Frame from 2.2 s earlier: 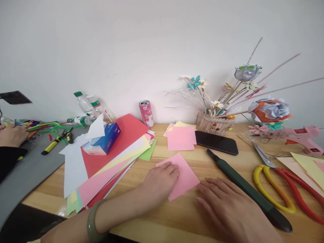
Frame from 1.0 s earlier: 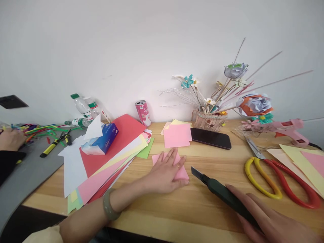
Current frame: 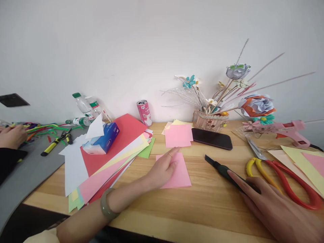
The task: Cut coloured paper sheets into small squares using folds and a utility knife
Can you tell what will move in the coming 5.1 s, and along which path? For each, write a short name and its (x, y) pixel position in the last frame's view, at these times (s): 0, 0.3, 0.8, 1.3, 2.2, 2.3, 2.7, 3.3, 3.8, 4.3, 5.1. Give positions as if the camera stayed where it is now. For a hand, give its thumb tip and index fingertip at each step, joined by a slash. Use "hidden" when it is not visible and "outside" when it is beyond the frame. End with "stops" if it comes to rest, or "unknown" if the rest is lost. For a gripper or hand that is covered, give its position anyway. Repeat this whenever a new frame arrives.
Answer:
pink paper square: (175, 172) (173, 171) (170, 171) (169, 170) (173, 180) (176, 172) (186, 166) (185, 163) (184, 167) (184, 169) (181, 182)
dark green utility knife: (240, 184) (232, 180) stops
left hand: (175, 161)/(179, 147) (168, 158)/(175, 156) (163, 161)/(173, 158) (159, 150)/(168, 148) (175, 170)/(179, 145) (173, 162)/(171, 139) (175, 156)/(170, 159) (173, 156)/(168, 158) (169, 153)/(166, 154) (168, 151)/(164, 155) (163, 166)/(161, 162)
right hand: (256, 195)/(232, 173) (219, 188)/(198, 171) (185, 175)/(175, 165) (183, 178)/(175, 163) (183, 168)/(180, 151) (186, 161)/(186, 145) (193, 154)/(188, 151) (195, 152)/(192, 148) (196, 152)/(196, 154) (199, 153)/(199, 157) (191, 177)/(192, 182)

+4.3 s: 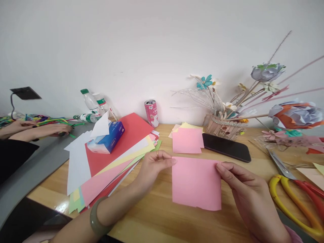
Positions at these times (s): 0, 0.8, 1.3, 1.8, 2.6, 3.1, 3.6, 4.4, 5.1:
pink paper square: (196, 183) (190, 196) (191, 200) (191, 196) (194, 194) (188, 190) (187, 191) (193, 198) (195, 221)
left hand: (179, 160)/(174, 163) (170, 173)/(168, 170) (203, 197)/(205, 191) (206, 200)/(204, 175) (198, 209)/(194, 188) (181, 218)/(186, 206) (177, 200)/(179, 207) (195, 192)/(194, 189) outside/(188, 224)
right hand: (216, 166)/(213, 170) (202, 192)/(204, 196) (220, 216)/(207, 211) (238, 240)/(212, 213) (214, 218)/(206, 193) (198, 198)/(178, 182) (192, 200)/(180, 179) (205, 223)/(198, 190) outside/(201, 225)

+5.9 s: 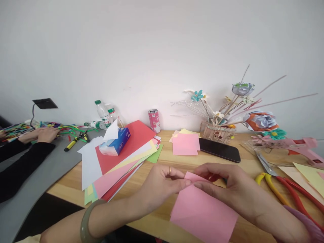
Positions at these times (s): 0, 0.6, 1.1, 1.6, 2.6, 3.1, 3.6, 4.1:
pink paper square: (204, 211) (208, 195) (206, 195) (191, 178) (185, 185) stops
dark green utility knife: (248, 197) (248, 197) (248, 197) (248, 197) (248, 197) (248, 197) (248, 197) (218, 170)
left hand: (193, 181)/(190, 192) (185, 190)/(182, 193) (183, 189)/(183, 192) (175, 170)/(177, 171) (195, 188)/(198, 177) (194, 191)/(197, 172) (194, 191)/(190, 163) (193, 192)/(194, 173)
right hand: (195, 179)/(195, 180) (203, 166)/(203, 176) (202, 167)/(203, 177) (206, 199)/(194, 194) (208, 217)/(199, 206) (203, 207)/(199, 182) (207, 196)/(200, 180) (214, 173)/(212, 162)

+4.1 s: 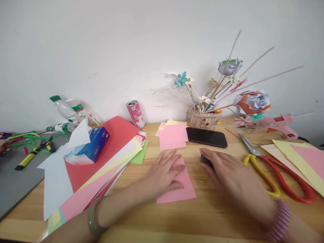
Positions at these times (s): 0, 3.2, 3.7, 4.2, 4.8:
dark green utility knife: (209, 162) hidden (219, 207) (216, 200) (211, 186)
left hand: (184, 188)/(183, 167) (182, 188)/(187, 168) (183, 190)/(180, 160) stops

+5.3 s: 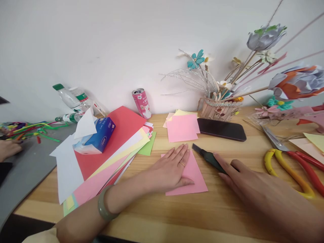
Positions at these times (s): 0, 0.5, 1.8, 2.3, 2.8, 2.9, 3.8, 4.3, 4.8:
pink paper square: (186, 175) (192, 200) (191, 130) (191, 133) (191, 133) (188, 135) (176, 128) (170, 129) hidden
dark green utility knife: (220, 166) (255, 185) (240, 170) (244, 170) hidden hidden hidden (273, 179) (273, 179)
stack of pink and yellow paper squares: (182, 126) (182, 126) (182, 126) (180, 119) (156, 112) (152, 112) (134, 123) (161, 127) (179, 123)
left hand: (196, 185)/(190, 152) (189, 222)/(191, 184) (180, 111)/(178, 112) (173, 109)/(174, 109) (147, 108)/(148, 108) (143, 109)/(144, 108) (131, 119)/(130, 119) (158, 121)/(156, 119) (174, 134)/(165, 122)
right hand: (241, 177)/(216, 157) (257, 192)/(249, 164) (245, 177)/(236, 161) (250, 178)/(238, 161) (203, 140)/(203, 129) (196, 133)/(195, 124) (172, 115)/(173, 112) (171, 118)/(170, 114) (188, 122)/(186, 116)

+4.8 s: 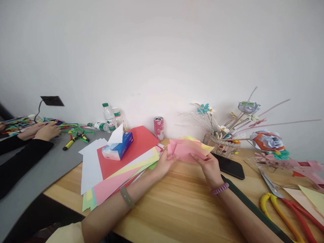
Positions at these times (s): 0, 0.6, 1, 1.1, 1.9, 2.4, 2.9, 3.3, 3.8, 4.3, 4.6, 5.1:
stack of pink and yellow paper squares: (187, 150) (189, 151) (188, 155) (189, 150) (192, 151) (190, 155) (187, 156) (187, 156) (187, 155) (185, 140) (183, 144) (183, 144)
left hand: (182, 158)/(176, 147) (181, 149)/(178, 148) (186, 156)/(178, 144) (184, 155)/(176, 144) (183, 154)/(179, 145) (185, 157)/(182, 151) (186, 160)/(182, 148) (182, 159)/(178, 146) (179, 158)/(178, 154) (167, 143)/(166, 139) (148, 151)/(150, 147) (132, 161)/(139, 156)
right hand: (194, 151)/(192, 146) (199, 149)/(199, 142) (200, 148)/(199, 141) (200, 148)/(200, 141) (211, 145)/(213, 140) (206, 144)/(207, 138) (194, 154)/(192, 147) (194, 154)/(194, 148) (191, 159)/(192, 153) (187, 142)/(189, 138) (172, 153)/(174, 146) (154, 168)/(153, 160)

